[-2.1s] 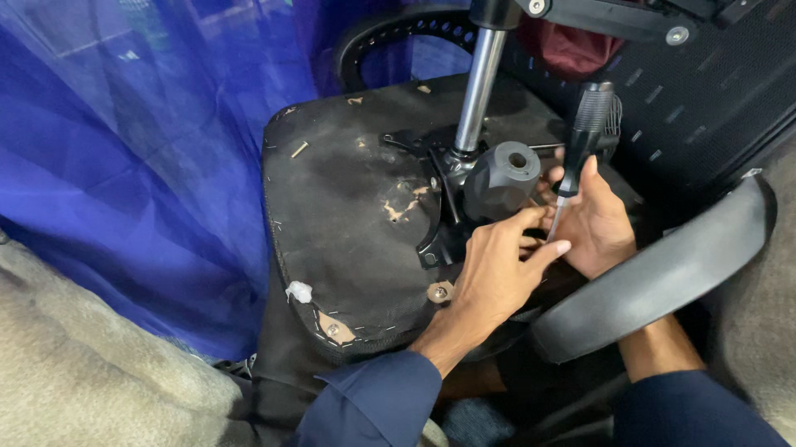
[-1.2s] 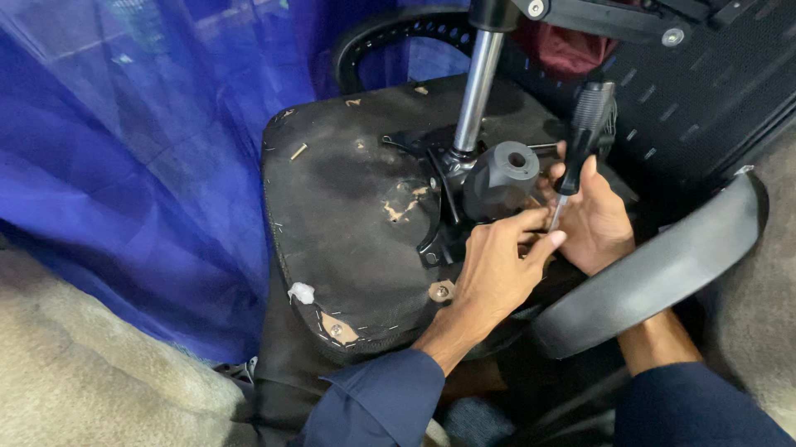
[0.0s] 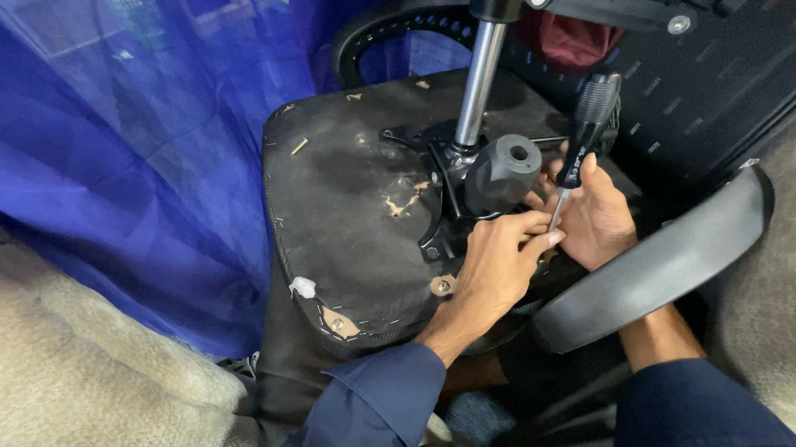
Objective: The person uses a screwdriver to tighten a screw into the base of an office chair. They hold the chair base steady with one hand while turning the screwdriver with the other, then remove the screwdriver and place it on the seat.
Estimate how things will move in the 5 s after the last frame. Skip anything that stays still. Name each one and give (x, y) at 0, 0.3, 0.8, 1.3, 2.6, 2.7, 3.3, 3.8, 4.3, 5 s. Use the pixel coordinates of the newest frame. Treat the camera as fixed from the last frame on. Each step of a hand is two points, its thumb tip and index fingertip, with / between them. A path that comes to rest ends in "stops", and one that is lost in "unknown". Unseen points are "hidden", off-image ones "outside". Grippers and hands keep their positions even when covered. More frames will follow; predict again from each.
black-handled screwdriver: (575, 158) (562, 157) (564, 157) (571, 157) (580, 163) (578, 160) (554, 168) (549, 163) (535, 166) (578, 169)
left hand: (560, 232)/(558, 228) (551, 233)/(547, 239) (554, 232)/(559, 226) (550, 255)/(561, 219) (496, 224)/(470, 161) (495, 225)/(470, 171) (494, 218)/(475, 172) (495, 218)/(474, 170) (489, 215)/(479, 181) (477, 210)/(460, 174)
right hand: (595, 153)/(566, 153) (585, 149)/(546, 145) (581, 149)/(542, 151) (592, 157)/(561, 145) (555, 152)/(550, 145) (545, 161)/(544, 144) (526, 179)/(538, 155) (521, 174)/(541, 152) (514, 182)/(534, 155) (593, 147)/(563, 157)

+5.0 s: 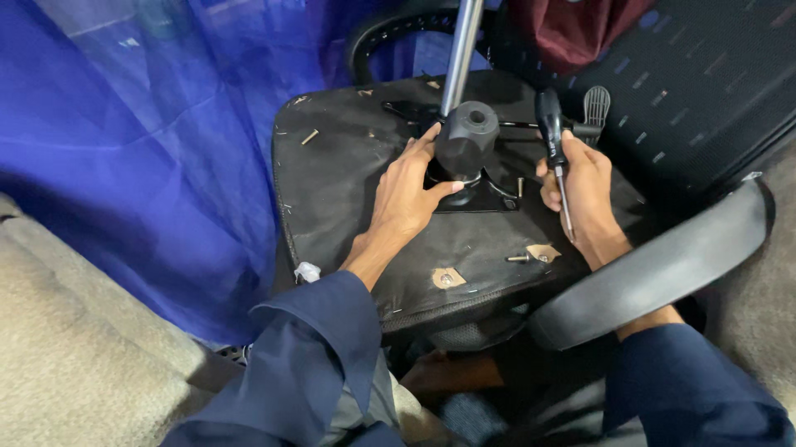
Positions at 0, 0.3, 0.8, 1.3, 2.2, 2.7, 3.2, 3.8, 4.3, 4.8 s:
black-handled screwdriver: (556, 154) (574, 153) (526, 163) (516, 171) (529, 148) (560, 148) (559, 147) (530, 161) (517, 166) (511, 163)
brass screw: (520, 186) (520, 186) (520, 186) (520, 186) (520, 186) (520, 186) (527, 194) (509, 204) (504, 199) (495, 200)
left hand: (457, 186)/(443, 153) (444, 190)/(425, 141) (397, 183)/(398, 173) (408, 186)/(402, 178) (408, 185)/(404, 177) (513, 189)/(517, 176) (529, 202)/(536, 175) (503, 206)/(499, 197) (499, 184)/(502, 181) (494, 183)/(483, 193)
right hand: (569, 131)/(542, 142) (566, 132)/(561, 143) (504, 185)/(526, 142) (496, 187)/(512, 140) (508, 161)/(528, 132) (547, 140)/(553, 130) (548, 141)/(556, 128) (524, 140)/(523, 138) (519, 140)/(512, 149) (544, 145)/(530, 155)

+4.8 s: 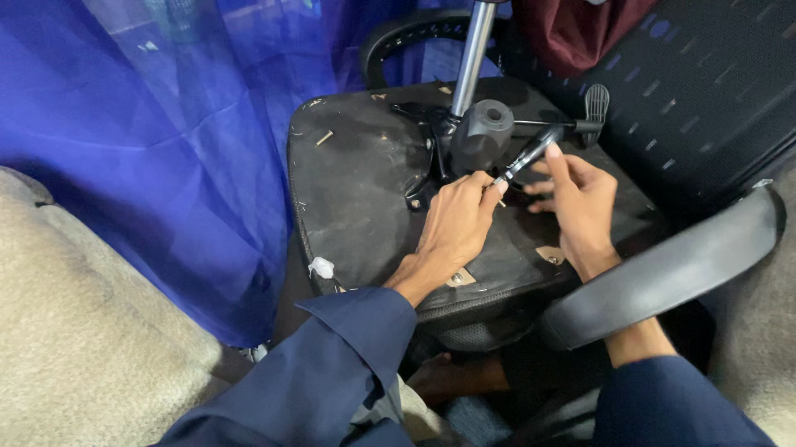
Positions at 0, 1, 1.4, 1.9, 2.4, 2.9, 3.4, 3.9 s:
black-handled screwdriver: (517, 166) (511, 175) (514, 173) (530, 176) (560, 170) (553, 176) (550, 174) (551, 161)
brass screw: (501, 202) (490, 208) (488, 206) hidden hidden hidden (433, 184) (423, 185)
left hand: (500, 186)/(489, 196) (491, 192)/(484, 190) (485, 189)/(482, 192) (492, 192)/(495, 178) (456, 185)/(444, 184) (432, 167)/(423, 172) (434, 160)/(425, 171) (430, 169)/(421, 174)
right hand: (550, 148)/(536, 159) (594, 327)/(579, 360) (544, 307)/(511, 278) (503, 172)/(492, 185) (536, 167)/(533, 167) (535, 169)/(529, 179) (537, 168)/(526, 177) (537, 154)/(524, 167)

